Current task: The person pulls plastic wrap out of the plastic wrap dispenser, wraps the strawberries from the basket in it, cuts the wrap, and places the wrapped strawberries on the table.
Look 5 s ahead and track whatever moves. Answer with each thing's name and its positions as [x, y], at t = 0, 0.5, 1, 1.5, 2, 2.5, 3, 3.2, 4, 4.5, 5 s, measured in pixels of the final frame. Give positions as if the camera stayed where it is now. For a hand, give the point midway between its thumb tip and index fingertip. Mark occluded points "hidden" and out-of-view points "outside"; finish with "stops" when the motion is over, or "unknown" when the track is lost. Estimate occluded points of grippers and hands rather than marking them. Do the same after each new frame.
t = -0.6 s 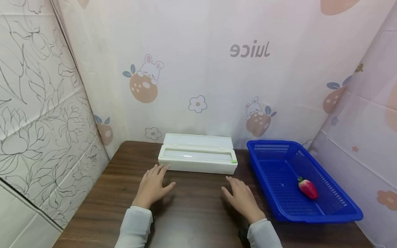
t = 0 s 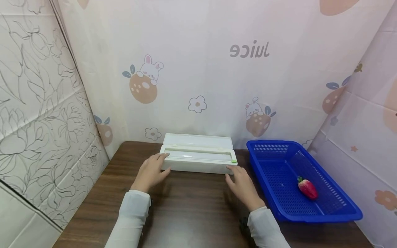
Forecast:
left hand: [175, 161] [175, 155] [179, 155] [180, 156] [179, 158] [177, 158] [177, 157] [176, 156] [178, 156] [178, 155] [179, 152]
right hand: [232, 171] [232, 161] [230, 159] [229, 159] [229, 160] [229, 162] [231, 161] [231, 161] [231, 160] [230, 157] [231, 155]

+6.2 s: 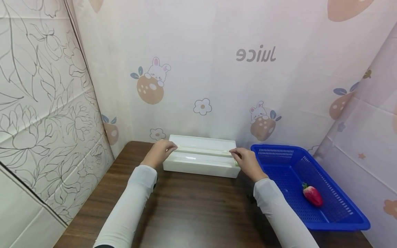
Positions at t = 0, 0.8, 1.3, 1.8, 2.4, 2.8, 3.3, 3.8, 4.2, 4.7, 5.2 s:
clear plastic wrap: [203, 154] [203, 152] [203, 151] [203, 150] [203, 149] [203, 148] [204, 146] [204, 146] [204, 144] stops
left hand: [182, 149] [181, 145] [181, 144] [181, 142] [180, 139] [180, 137] [180, 135] [179, 134] [178, 131] [178, 130] [177, 128]
right hand: [237, 154] [240, 150] [240, 148] [242, 148] [244, 145] [244, 144] [245, 142] [246, 141] [247, 138] [248, 136] [250, 134]

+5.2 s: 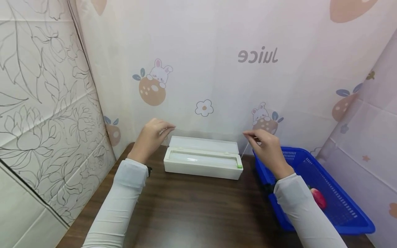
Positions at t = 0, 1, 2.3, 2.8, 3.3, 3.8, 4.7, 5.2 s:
clear plastic wrap: [207, 143] [207, 142] [207, 140] [207, 140] [208, 139] [208, 141] [206, 148] [206, 154]
left hand: [179, 129] [178, 126] [177, 123] [176, 123] [176, 122] [175, 125] [168, 138] [168, 147]
right hand: [252, 136] [255, 134] [258, 131] [259, 130] [260, 130] [262, 134] [261, 141] [262, 150]

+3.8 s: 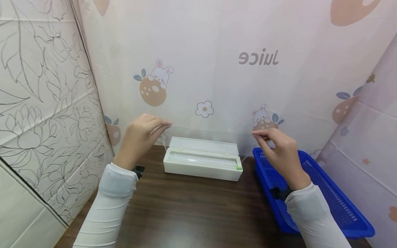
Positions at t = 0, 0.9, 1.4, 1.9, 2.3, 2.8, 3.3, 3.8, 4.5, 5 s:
clear plastic wrap: [208, 142] [206, 149] [206, 155] [205, 165] [203, 179] [202, 191] [201, 201] [200, 205] stops
left hand: [175, 126] [168, 139] [168, 147] [167, 161] [169, 181] [174, 204] [170, 215] [173, 203] [176, 187] [175, 181]
right hand: [262, 135] [261, 143] [262, 152] [260, 169] [253, 184] [241, 212] [242, 233] [237, 221] [235, 200] [237, 194]

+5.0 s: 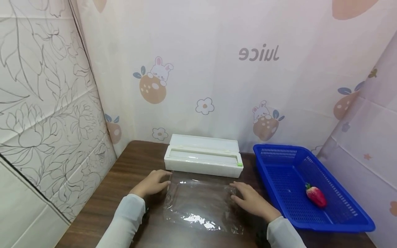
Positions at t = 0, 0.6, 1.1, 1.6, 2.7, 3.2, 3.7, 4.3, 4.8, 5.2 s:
red strawberry: [316, 196] [316, 196] [316, 196] [316, 196] [316, 196] [311, 195] [312, 198] [312, 194] [311, 189] [311, 184]
left hand: [176, 178] [170, 177] [169, 179] [167, 180] [169, 182] [172, 186] unknown
right hand: [237, 191] [249, 180] [272, 173] [291, 169] [313, 186] [315, 191] [314, 199] [314, 196] [313, 188] [312, 185]

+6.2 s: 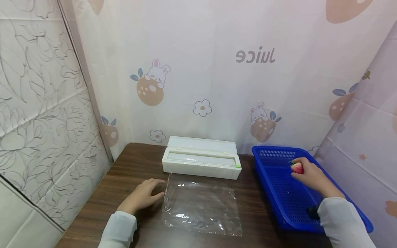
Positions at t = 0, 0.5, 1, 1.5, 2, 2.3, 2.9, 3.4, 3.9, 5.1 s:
red strawberry: [298, 168] [284, 167] [267, 173] [248, 184] [234, 189] [228, 192] [217, 195] [211, 196] [206, 202] [200, 212]
left hand: [170, 189] [173, 188] [177, 191] [185, 194] [191, 193] [197, 193] [207, 198] [210, 198] [206, 202] [201, 213]
right hand: [301, 169] [284, 168] [267, 172] [249, 185] [234, 192] [229, 195] [220, 198] [214, 199] [212, 205] [207, 215]

